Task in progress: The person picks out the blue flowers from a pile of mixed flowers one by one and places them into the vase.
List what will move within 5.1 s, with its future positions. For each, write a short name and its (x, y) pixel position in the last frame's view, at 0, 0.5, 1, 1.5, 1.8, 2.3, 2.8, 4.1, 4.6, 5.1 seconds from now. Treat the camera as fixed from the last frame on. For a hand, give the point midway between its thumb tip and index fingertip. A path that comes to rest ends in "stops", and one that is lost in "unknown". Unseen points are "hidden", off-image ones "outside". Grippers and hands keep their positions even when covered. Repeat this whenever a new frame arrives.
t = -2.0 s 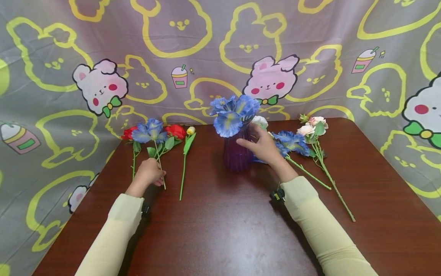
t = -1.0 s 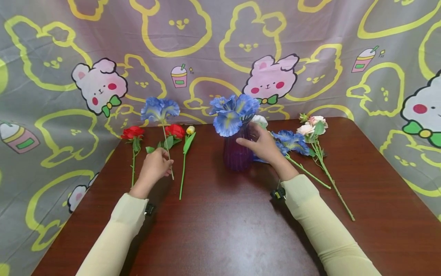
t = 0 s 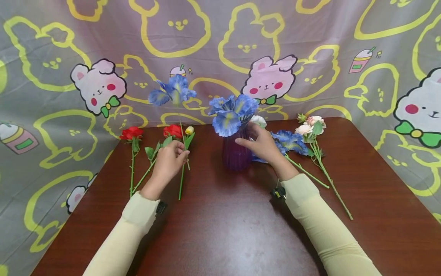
blue artificial iris: (176, 98) (187, 91) (199, 87) (228, 88) (242, 90) (259, 92) (264, 96) (316, 67) (342, 55) (367, 40)
left hand: (186, 151) (197, 148) (207, 148) (224, 151) (233, 154) (242, 156) (243, 158) (233, 141) stops
right hand: (240, 131) (246, 127) (253, 116) (251, 114) (246, 118) (245, 122) (248, 125) (290, 98) (303, 86) (316, 71)

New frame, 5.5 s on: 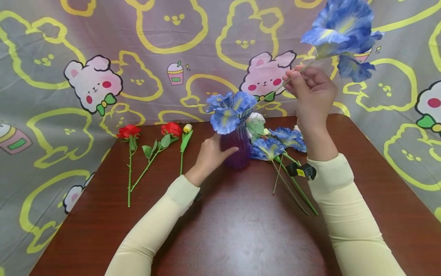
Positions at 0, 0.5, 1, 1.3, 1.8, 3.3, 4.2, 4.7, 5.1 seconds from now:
blue artificial iris: (338, 42) (302, 52) (282, 67) (280, 72) (271, 82) (261, 90) stops
right hand: (294, 70) (272, 81) (259, 91) (257, 96) (255, 99) (254, 105) (258, 120) (264, 137) (270, 154)

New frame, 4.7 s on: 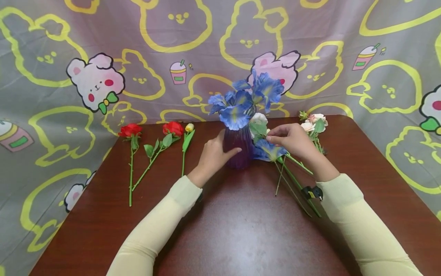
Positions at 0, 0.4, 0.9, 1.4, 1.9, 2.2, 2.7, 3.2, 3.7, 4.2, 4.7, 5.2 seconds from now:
blue artificial iris: (269, 152) (269, 152) (269, 152) (269, 152) (270, 150) (270, 150) (273, 145) (273, 142) (272, 139) (272, 137) (272, 134) (273, 130)
right hand: (267, 138) (274, 155) (283, 170) (287, 185) (288, 188) (290, 188) (290, 184) (293, 179) (292, 177) (292, 175) stops

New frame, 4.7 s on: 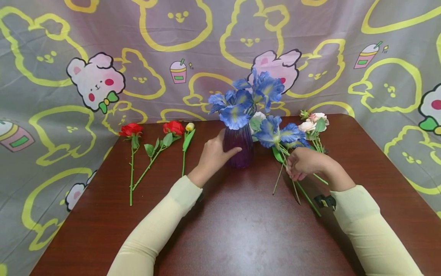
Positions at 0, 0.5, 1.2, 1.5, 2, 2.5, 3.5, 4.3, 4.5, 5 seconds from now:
blue artificial iris: (273, 134) (273, 130) (282, 118) (291, 112) (309, 104) (322, 101) (294, 118) (256, 139) (250, 142) (244, 148)
left hand: (235, 140) (235, 140) (235, 139) (235, 139) (235, 139) (235, 139) (233, 142) (236, 153) (232, 157) (233, 158)
right hand: (293, 174) (292, 172) (287, 161) (285, 157) (286, 146) (285, 143) (262, 153) (248, 156) (242, 157) (237, 156)

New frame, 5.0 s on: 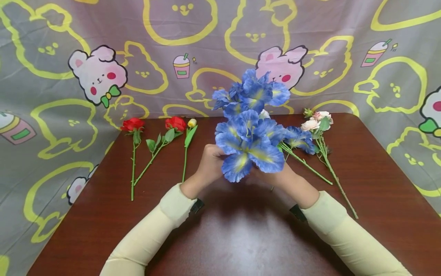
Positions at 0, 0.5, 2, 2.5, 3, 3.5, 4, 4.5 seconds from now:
blue artificial iris: (247, 146) (243, 146) hidden hidden (150, 78) (166, 72) (183, 73) (192, 72)
right hand: (240, 154) (243, 161) (245, 126) stops

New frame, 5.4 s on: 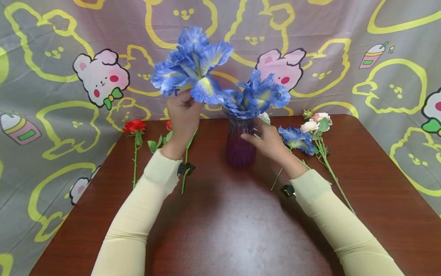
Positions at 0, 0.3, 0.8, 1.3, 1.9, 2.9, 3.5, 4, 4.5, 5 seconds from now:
blue artificial iris: (194, 73) (193, 73) (190, 67) (204, 63) (201, 60) (210, 58) (212, 72) (212, 81) (212, 90) (215, 91)
left hand: (203, 97) (201, 98) (201, 90) (206, 91) (203, 89) (213, 82) (206, 101) unknown

